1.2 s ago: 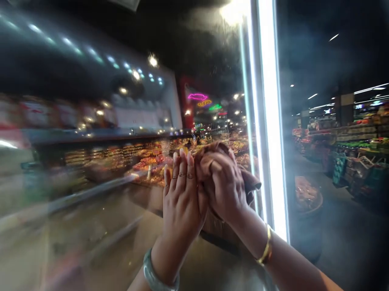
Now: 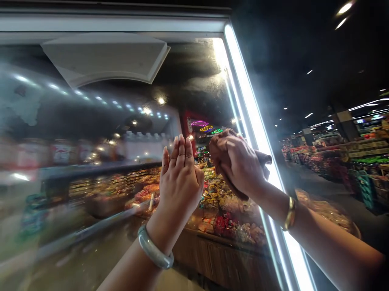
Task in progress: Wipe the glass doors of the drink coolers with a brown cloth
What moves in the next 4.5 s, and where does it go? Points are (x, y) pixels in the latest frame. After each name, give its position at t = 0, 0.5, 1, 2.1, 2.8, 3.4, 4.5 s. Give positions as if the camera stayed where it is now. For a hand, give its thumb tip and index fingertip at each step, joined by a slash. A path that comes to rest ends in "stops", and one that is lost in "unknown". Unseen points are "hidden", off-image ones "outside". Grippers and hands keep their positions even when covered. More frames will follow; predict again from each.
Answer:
brown cloth: (232, 158) (226, 124) (219, 95) (165, 123) (166, 116) (144, 108) (100, 129)
glass cooler door with green handle: (143, 190) (144, 192) (151, 190) (149, 212) (150, 211) (156, 207) (149, 208)
left hand: (197, 166)/(189, 139) (198, 131)/(190, 109) (185, 106)/(178, 86) (134, 125)/(127, 103) (120, 128)/(113, 105) (93, 132)/(87, 107) (55, 154)/(50, 128)
right hand: (221, 157)/(215, 144) (215, 121)/(209, 108) (210, 88)/(205, 78) (154, 125)/(138, 115) (147, 120)/(136, 105) (119, 114)/(111, 94) (67, 140)/(55, 119)

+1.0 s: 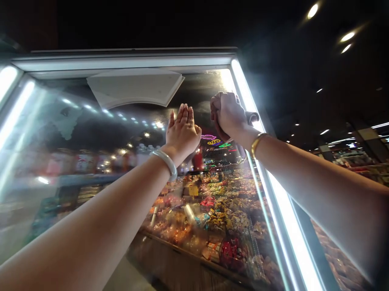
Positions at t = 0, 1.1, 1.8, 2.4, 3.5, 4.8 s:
brown cloth: (227, 116) (177, 141) (178, 135) (159, 127) (121, 144) (129, 174)
glass cooler door with green handle: (158, 206) (154, 229) (155, 228) (161, 224) (154, 225) (156, 229)
left hand: (196, 126)/(191, 108) (150, 143)/(146, 123) (137, 145)/(134, 125) (115, 147)/(114, 126) (83, 165)/(83, 142) (68, 215)/(68, 184)
right hand: (219, 110)/(214, 102) (166, 143)/(154, 134) (161, 138)/(154, 125) (138, 132)/(134, 115) (94, 153)/(88, 135) (97, 193)/(89, 176)

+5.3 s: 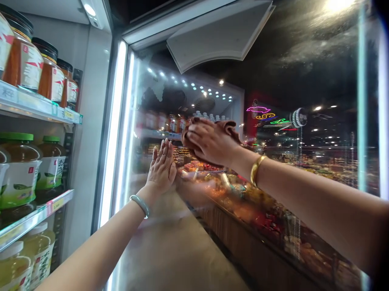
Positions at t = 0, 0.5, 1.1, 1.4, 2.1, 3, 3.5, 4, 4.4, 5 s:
brown cloth: (208, 139) (233, 142) (253, 131) (270, 162) (277, 163) (336, 212) (304, 215) (261, 217) (252, 206) (214, 212)
glass cooler door with green handle: (225, 178) (228, 180) (232, 181) (229, 177) (226, 179) (238, 181) (231, 184) (229, 183) (227, 186) (219, 184)
left hand: (173, 163)/(171, 143) (182, 164)/(181, 144) (201, 169)/(200, 147) (211, 174)/(212, 151) (234, 186)/(234, 162) (270, 226)/(274, 198) (254, 228)/(256, 202) (233, 224)/(233, 200) (212, 217)/(211, 193) (187, 208)/(186, 188)
right hand: (191, 149)/(185, 136) (210, 152)/(203, 140) (228, 143)/(224, 129) (246, 175)/(239, 164) (253, 176)/(249, 162) (298, 217)/(309, 200) (277, 225)/(280, 210) (241, 225)/(241, 212) (231, 211)/(232, 199) (200, 219)/(193, 208)

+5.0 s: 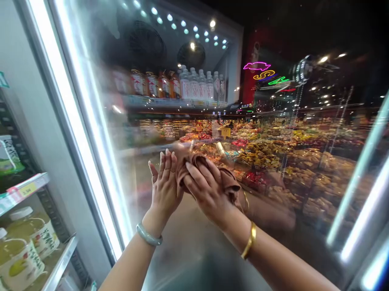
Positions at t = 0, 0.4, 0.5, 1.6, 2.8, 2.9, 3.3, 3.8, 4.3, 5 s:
brown cloth: (208, 178) (197, 162) (196, 173) (164, 128) (182, 187) (186, 206) (214, 198) (190, 189) (166, 190) (166, 219)
glass cooler door with green handle: (213, 150) (215, 148) (215, 147) (206, 141) (213, 161) (215, 159) (214, 159) (210, 162) (199, 168) (201, 170)
left hand: (180, 177)/(175, 157) (172, 177)/(167, 158) (170, 177)/(164, 158) (143, 178)/(131, 160) (159, 209)/(152, 191) (167, 212)/(158, 195) (179, 216)/(173, 197) (166, 227)/(157, 209) (148, 237)/(136, 219) (149, 228)/(142, 211)
right hand: (194, 186)/(186, 177) (184, 173)/(178, 162) (183, 184)/(173, 174) (152, 135)/(136, 126) (173, 199)/(163, 191) (179, 217)/(166, 212) (202, 208)/(195, 197) (176, 203)/(167, 191) (157, 205)/(140, 197) (158, 232)/(145, 227)

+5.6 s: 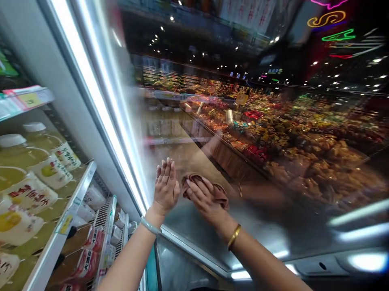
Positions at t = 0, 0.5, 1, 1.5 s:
brown cloth: (205, 191) (228, 196) (242, 206) (261, 218)
glass cooler door with green handle: (234, 121) (239, 119) (247, 122) (256, 127)
left hand: (177, 182)/(175, 165) (200, 188)/(202, 171) (216, 198)/(219, 181) (236, 211)/(243, 196)
right hand: (198, 196)/(186, 190) (222, 203)/(209, 198) (239, 212)/(225, 208) (256, 223)/(246, 216)

